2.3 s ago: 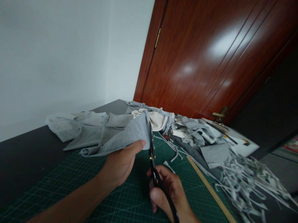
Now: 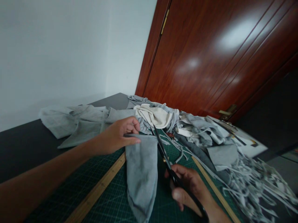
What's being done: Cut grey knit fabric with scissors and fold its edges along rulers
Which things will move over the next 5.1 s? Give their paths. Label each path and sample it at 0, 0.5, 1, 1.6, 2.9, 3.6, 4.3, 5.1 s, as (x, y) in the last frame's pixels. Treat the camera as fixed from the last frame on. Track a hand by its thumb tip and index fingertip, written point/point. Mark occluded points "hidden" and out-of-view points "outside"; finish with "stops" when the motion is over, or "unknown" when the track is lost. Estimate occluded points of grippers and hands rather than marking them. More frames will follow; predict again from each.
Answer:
black tailor scissors: (168, 166) (166, 169) (163, 175) (160, 177) stops
tapered grey knit fabric piece: (142, 170) (134, 167) (123, 166) (119, 168) (118, 169) stops
left hand: (141, 142)/(138, 136) (134, 132)/(128, 141) (132, 131)/(118, 140) (133, 134)/(118, 142) (132, 135)/(117, 143) (132, 134)/(117, 144) (126, 141)/(127, 142) (126, 136)/(115, 145)
right hand: (174, 198)/(166, 183) (173, 205)/(163, 183) (175, 218)/(164, 185) (172, 222)/(163, 187) (168, 221)/(162, 192) (166, 222)/(161, 194) (164, 222)/(161, 198) outside/(161, 192)

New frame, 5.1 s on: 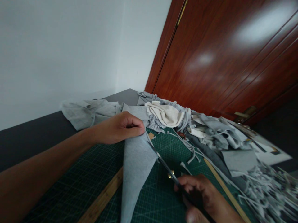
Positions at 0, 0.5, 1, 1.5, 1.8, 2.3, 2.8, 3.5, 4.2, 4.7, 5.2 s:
left hand: (144, 132)/(133, 140) (146, 133)/(137, 142) (147, 133)/(134, 140) (147, 134)/(135, 142) (147, 134)/(137, 143) (146, 134)/(134, 142) (146, 134)/(135, 142) (147, 135)/(139, 145) (147, 135)/(138, 144) (147, 135)/(139, 145) (147, 135)/(141, 145)
right hand: outside/(175, 190) outside/(174, 194) outside/(174, 197) (182, 205)/(175, 199) outside/(174, 201) outside/(173, 199) outside/(172, 201) outside/(171, 198) (180, 209)/(171, 198) (179, 213)/(170, 200) (184, 207)/(171, 201)

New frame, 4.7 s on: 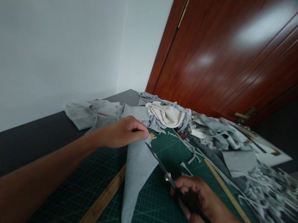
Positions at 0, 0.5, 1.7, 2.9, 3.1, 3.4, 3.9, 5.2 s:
tapered grey knit fabric piece: (138, 168) (138, 168) (138, 169) (139, 169) (139, 168) (139, 168) (140, 164) (138, 162)
left hand: (148, 136)/(140, 145) (149, 136)/(142, 146) (149, 135)/(136, 144) (142, 143)/(151, 143) (136, 148)/(150, 135) (131, 144)/(135, 134) (132, 119)/(126, 129) (146, 116)/(135, 129)
right hand: (180, 211)/(171, 200) (184, 206)/(172, 200) outside/(172, 202) outside/(172, 203) outside/(172, 203) outside/(173, 203) outside/(173, 197) outside/(170, 195)

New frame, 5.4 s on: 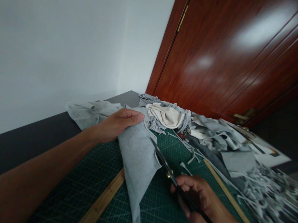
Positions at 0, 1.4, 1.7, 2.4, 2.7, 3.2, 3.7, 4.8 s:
left hand: (146, 117)/(136, 129) (146, 118)/(134, 129) (146, 118)/(134, 129) (147, 118)/(135, 129) (148, 119)/(135, 130) (150, 120)/(134, 132) (142, 135)/(146, 126) (150, 120)/(142, 126)
right hand: (176, 217)/(170, 194) outside/(172, 200) outside/(171, 201) outside/(171, 199) (180, 222)/(171, 197) (180, 218)/(170, 194) outside/(172, 193) outside/(172, 189)

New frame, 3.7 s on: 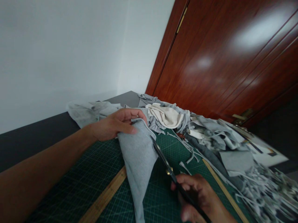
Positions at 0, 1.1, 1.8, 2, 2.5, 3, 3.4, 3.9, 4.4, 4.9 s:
left hand: (141, 134)/(146, 125) (149, 119)/(141, 126) (149, 121)/(144, 128) (149, 121)/(144, 128) (149, 120)/(145, 127) (149, 120)/(144, 127) (149, 119)/(144, 126) (148, 125)/(146, 120) (149, 137)/(152, 115) (149, 140)/(155, 115)
right hand: outside/(171, 192) outside/(171, 188) outside/(170, 188) (182, 222)/(171, 190) outside/(170, 191) outside/(169, 193) outside/(169, 194) (180, 221)/(169, 193) outside/(170, 192) outside/(169, 189)

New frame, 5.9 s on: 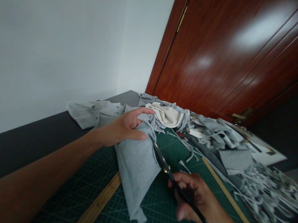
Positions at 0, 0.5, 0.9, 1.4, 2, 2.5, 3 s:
right hand: outside/(167, 191) outside/(168, 191) outside/(166, 189) outside/(166, 188) outside/(165, 187) (169, 214)/(164, 188) outside/(165, 187)

